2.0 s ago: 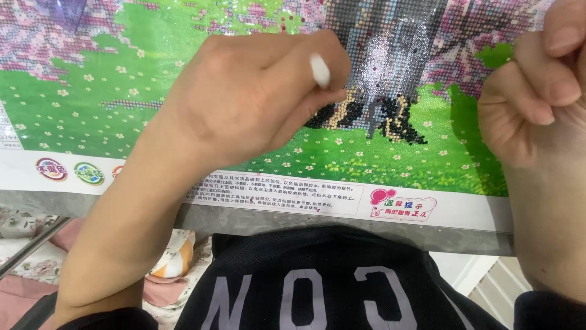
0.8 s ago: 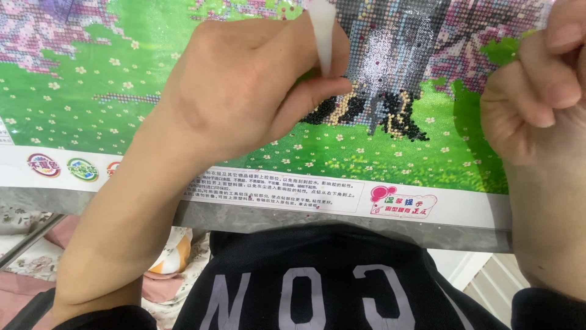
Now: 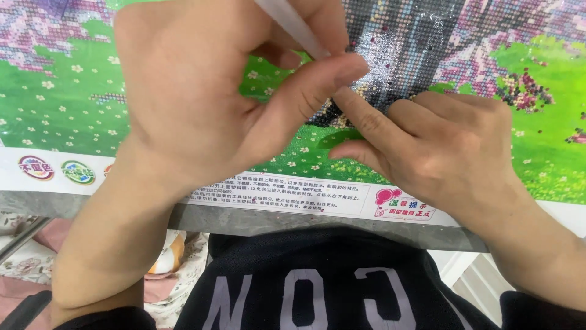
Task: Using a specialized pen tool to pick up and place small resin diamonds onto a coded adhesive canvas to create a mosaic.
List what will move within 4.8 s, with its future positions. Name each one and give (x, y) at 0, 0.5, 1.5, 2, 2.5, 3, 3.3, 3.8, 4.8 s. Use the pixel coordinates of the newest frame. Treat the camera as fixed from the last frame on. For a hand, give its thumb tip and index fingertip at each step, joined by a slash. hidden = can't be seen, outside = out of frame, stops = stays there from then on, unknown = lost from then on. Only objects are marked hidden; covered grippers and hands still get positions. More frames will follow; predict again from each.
translucent white diamond painting pen: (298, 29) (298, 28) (273, 27) (338, 30) (340, 33) (311, 15) (312, 18) (311, 15) (305, 10)
left hand: (350, 44)/(318, 53) (356, 49)/(326, 56) (386, 68)/(348, 58) (367, 63)/(341, 56) (367, 60)/(343, 58) (360, 27)/(326, 37) (363, 28)/(322, 45) (362, 32)/(323, 41) (363, 31)/(325, 41)
right hand: (328, 150)/(341, 89) (337, 157)/(356, 80) (470, 112)/(438, 75) (381, 111)/(382, 109) (370, 117)/(374, 116) (335, 136)/(346, 88) (337, 137)/(345, 86) (346, 137)/(357, 79) (358, 150)/(379, 99)

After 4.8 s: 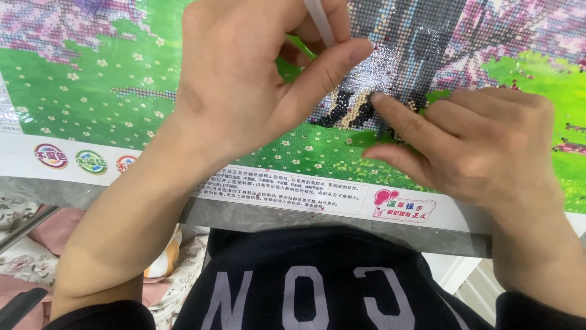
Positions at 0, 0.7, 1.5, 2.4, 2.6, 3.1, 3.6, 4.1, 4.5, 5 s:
translucent white diamond painting pen: (319, 20) (339, 36) (381, 62) (343, 46) (341, 45) (344, 45) (349, 44) (387, 43) (393, 47) (387, 47)
left hand: (369, 40)/(335, 48) (383, 71)/(356, 67) (399, 90)/(373, 82) (396, 82)/(372, 75) (395, 80)/(370, 76) (395, 78)/(369, 74) (401, 82)/(372, 73) (396, 75)/(395, 42) (396, 80)/(393, 56) (394, 78)/(388, 59)
right hand: (359, 151)/(380, 105) (370, 141)/(387, 101) (372, 147)/(392, 104) (368, 160)/(370, 111) (373, 155)/(375, 109) (367, 152)/(375, 104) (369, 150)/(373, 101) (378, 158)/(389, 108) (380, 157)/(391, 107) (375, 156)/(390, 106)

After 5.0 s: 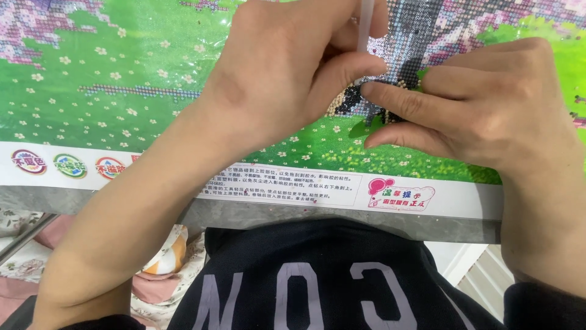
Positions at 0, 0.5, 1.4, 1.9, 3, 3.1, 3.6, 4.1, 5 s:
translucent white diamond painting pen: (365, 24) (363, 24) (349, 7) (352, 4) (183, 19) outside outside (233, 1) (253, 102)
left hand: (377, 59)/(366, 37) (384, 58)/(365, 41) (386, 39)/(358, 17) (392, 35)/(364, 19) (378, 78)/(325, 29) (358, 61)/(302, 11) (344, 53)/(306, 13) (352, 55)/(305, 14) (389, 128)/(355, 91)
right hand: (365, 145)/(378, 91) (370, 143)/(377, 93) (374, 141)/(373, 89) (369, 132)/(386, 76) (430, 116)/(421, 60) (430, 61)/(398, 56) (410, 75)/(365, 62) (394, 103)/(371, 95) (452, 147)/(412, 92)

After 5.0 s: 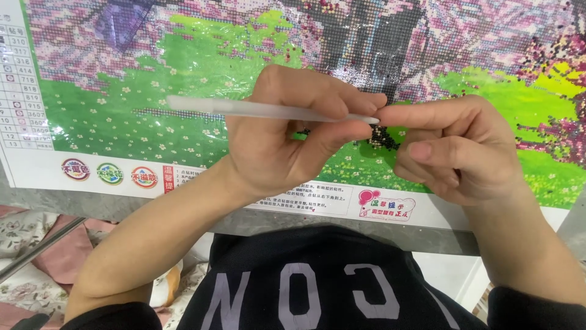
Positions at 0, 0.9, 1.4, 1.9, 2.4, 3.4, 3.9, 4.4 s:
translucent white diamond painting pen: (273, 111) (302, 61) (309, 59) (284, 91) (285, 108) (324, 62) (329, 60) (335, 65)
left hand: (362, 130)/(339, 104) (375, 114)/(353, 90) (370, 95)/(355, 79) (373, 113)/(352, 98) (370, 118)/(355, 102) (371, 104)/(349, 84) (356, 89)/(339, 74) (357, 93)/(341, 77)
right hand: (415, 153)/(382, 113) (411, 152)/(379, 117) (408, 129)/(380, 99) (412, 141)/(376, 103) (415, 141)/(377, 99) (426, 91)/(410, 82) (391, 116)/(369, 118) (392, 116)/(363, 111)

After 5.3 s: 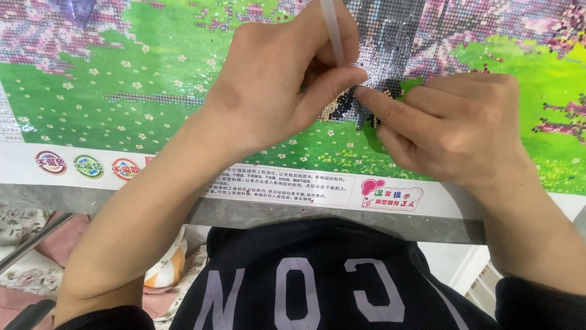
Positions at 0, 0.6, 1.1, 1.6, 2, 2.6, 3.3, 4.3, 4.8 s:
translucent white diamond painting pen: (333, 32) (323, 25) (322, 23) (320, 26) (299, 21) (303, 22) (301, 22) (228, 42) (243, 47)
left hand: (358, 71)/(345, 54) (360, 56)/(339, 50) (360, 57)/(336, 51) (365, 61)/(338, 51) (358, 53)/(329, 42) (362, 58)/(335, 49) (359, 56)/(330, 46) (354, 70)/(325, 49) (360, 79)/(331, 67)
right hand: (390, 96)/(360, 93) (388, 102)/(348, 95) (386, 100)/(359, 103) (413, 101)/(378, 91) (379, 107)/(358, 104) (377, 126)/(352, 121) (376, 134)/(344, 133) (422, 134)/(383, 73) (425, 133)/(382, 78)

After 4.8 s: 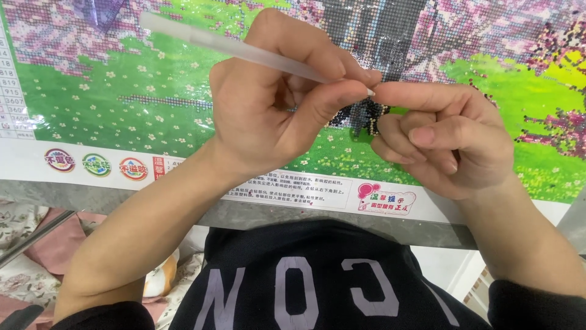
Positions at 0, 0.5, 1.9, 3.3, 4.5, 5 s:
translucent white diamond painting pen: (258, 56) (291, 49) (360, 53) (317, 35) (300, 48) (296, 23)
left hand: (359, 86)/(334, 75) (368, 96)/(354, 77) (363, 76)/(342, 76) (360, 58)/(346, 59) (374, 85)/(349, 71) (337, 37)/(324, 23)
right hand: (416, 138)/(377, 87) (409, 140)/(359, 94) (387, 104)/(363, 104) (402, 108)/(387, 95) (405, 117)/(393, 80) (382, 99)/(358, 97)

